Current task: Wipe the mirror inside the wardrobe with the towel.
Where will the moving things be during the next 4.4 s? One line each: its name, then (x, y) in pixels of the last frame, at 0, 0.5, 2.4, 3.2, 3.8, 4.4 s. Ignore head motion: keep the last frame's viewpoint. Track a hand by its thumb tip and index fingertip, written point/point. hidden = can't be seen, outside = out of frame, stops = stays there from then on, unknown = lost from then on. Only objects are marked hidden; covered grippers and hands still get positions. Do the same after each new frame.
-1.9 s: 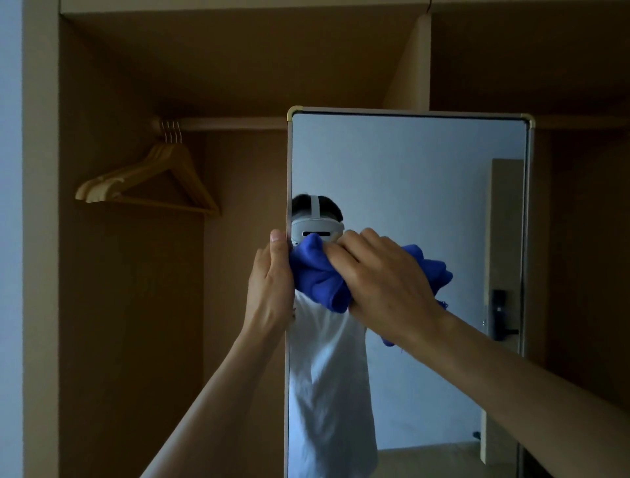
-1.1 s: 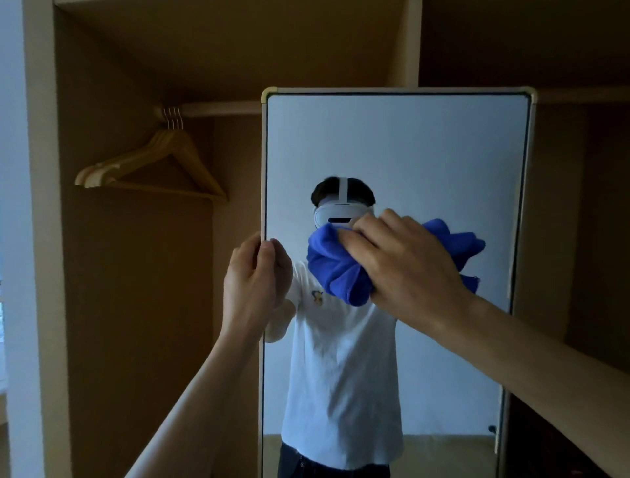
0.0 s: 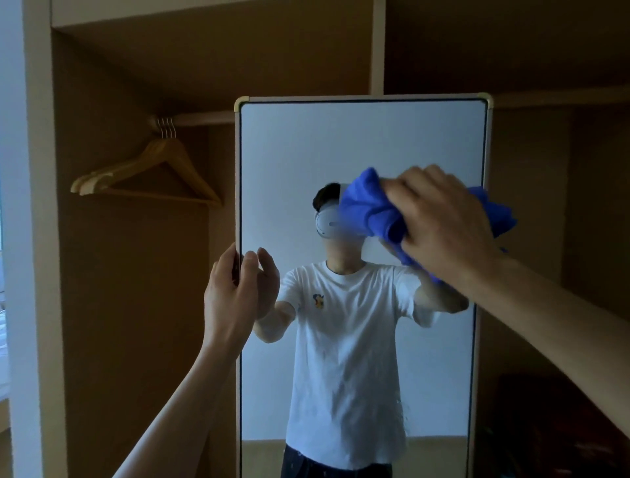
blue towel: (408, 217) (432, 237) (397, 235) (277, 237) (480, 232) (297, 240)
left hand: (248, 251)/(254, 248) (250, 255)/(253, 252) (247, 263)/(257, 255) (235, 257)/(260, 256) (246, 268)/(259, 270) (238, 259)/(254, 256)
right hand: (400, 216)/(389, 192) (428, 238)/(414, 213) (394, 221)/(407, 208) (276, 238)/(285, 211) (496, 177)/(482, 196) (298, 247)/(309, 218)

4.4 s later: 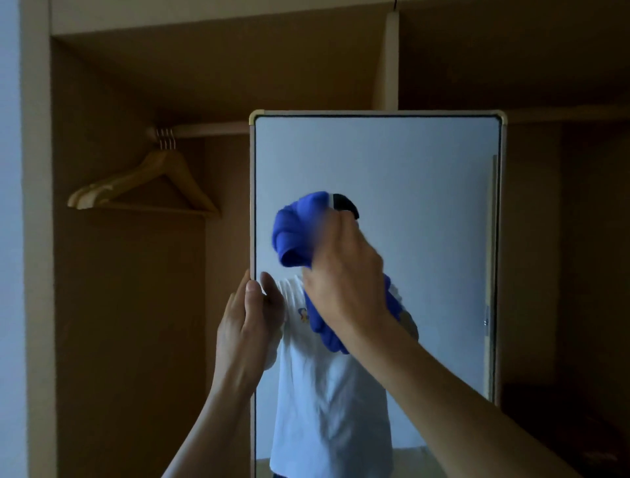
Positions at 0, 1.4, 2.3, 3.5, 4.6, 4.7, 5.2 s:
blue towel: (315, 256) (319, 246) (369, 242) (405, 318) (452, 379) (457, 362) (476, 306)
left hand: (252, 276)/(265, 272) (221, 287)/(261, 296) (253, 314)/(270, 316) (274, 326)/(270, 329) (273, 329)/(261, 321) (272, 329)/(258, 318) (272, 334)/(249, 308)
right hand: (315, 263)/(327, 234) (320, 251)/(304, 226) (365, 250)/(350, 228) (397, 313)/(380, 290) (446, 370)/(423, 346) (448, 352)/(428, 327) (479, 299)/(475, 273)

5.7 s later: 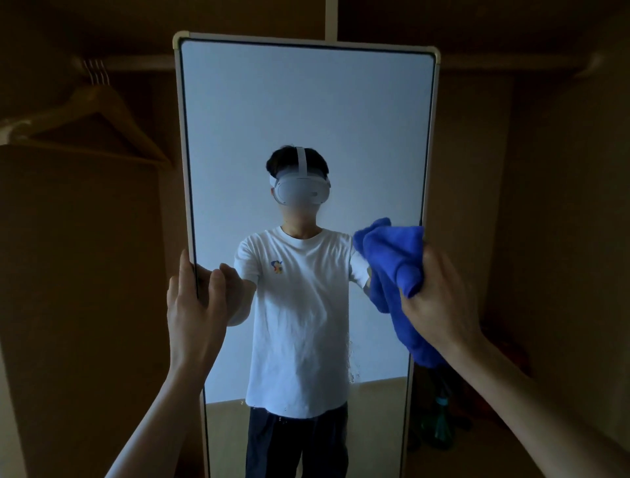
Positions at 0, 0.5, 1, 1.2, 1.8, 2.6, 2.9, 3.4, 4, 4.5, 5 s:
blue towel: (372, 242) (344, 244) (317, 246) (246, 251) (244, 252) (296, 254) (315, 255) (251, 266) (245, 385) (242, 317) (248, 405)
left hand: (217, 272)/(185, 247) (219, 270)/(189, 247) (205, 271)/(201, 254) (180, 266)/(208, 263) (188, 276)/(202, 261) (195, 285)/(195, 263) (184, 287)/(195, 267) (150, 286)/(204, 279) (164, 300)/(203, 298) (173, 343)/(208, 338) (186, 351)/(210, 344)

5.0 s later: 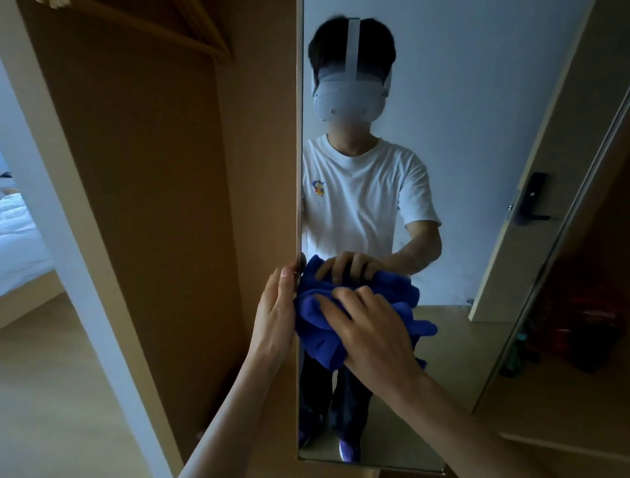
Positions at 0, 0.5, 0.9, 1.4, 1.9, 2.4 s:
blue towel: (349, 323) (409, 218) (396, 328) (463, 233) (446, 332) (504, 248)
left hand: (284, 265)/(304, 261) (294, 283)/(309, 271) (309, 289)/(310, 276) (319, 294)/(312, 283) (324, 301)/(308, 283) (332, 305)/(298, 281)
right hand: (327, 331)/(323, 299) (409, 208)/(395, 178) (386, 327)/(364, 303) (458, 226)/(444, 199) (434, 334)/(412, 309) (496, 247)/(480, 216)

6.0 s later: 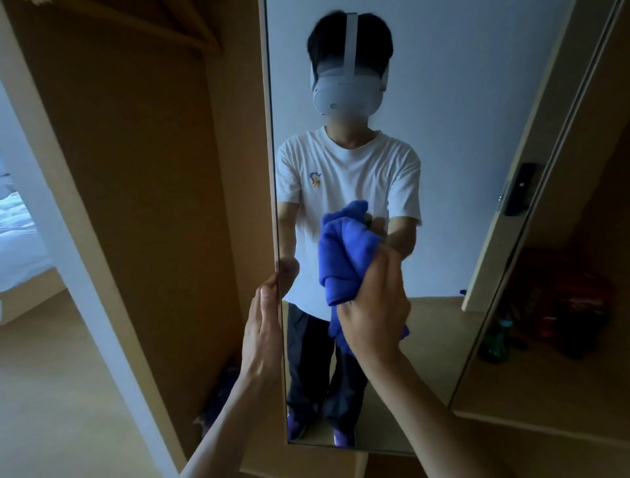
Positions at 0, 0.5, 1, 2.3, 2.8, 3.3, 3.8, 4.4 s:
blue towel: (349, 271) (302, 306) (363, 292) (320, 295) (323, 377) (366, 291) (365, 376) (406, 287)
right hand: (339, 274)/(362, 251) (304, 316)/(302, 283) (366, 297)/(357, 269) (313, 296)/(306, 266) (308, 389)/(293, 352) (363, 293)/(350, 262) (349, 389)/(334, 351) (400, 285)/(389, 259)

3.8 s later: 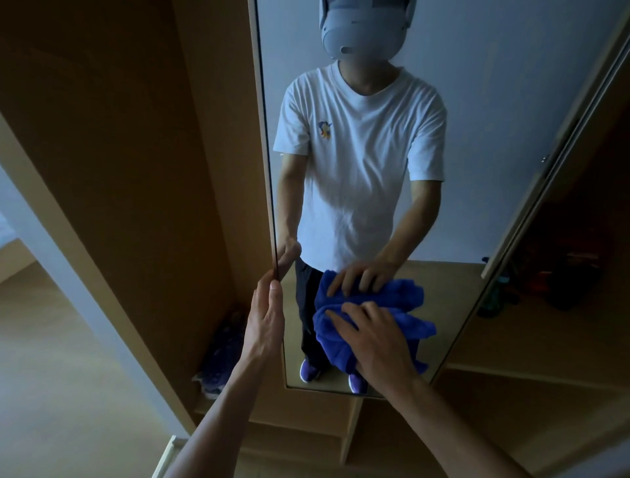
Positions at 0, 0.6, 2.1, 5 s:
blue towel: (364, 337) (414, 247) (439, 324) (347, 299)
left hand: (273, 281)/(282, 265) (278, 286)/(276, 267) (308, 291)/(276, 269) (270, 285)/(279, 274)
right hand: (347, 350)/(332, 313) (407, 244)/(397, 215) (425, 333)/(407, 301) (347, 301)/(360, 280)

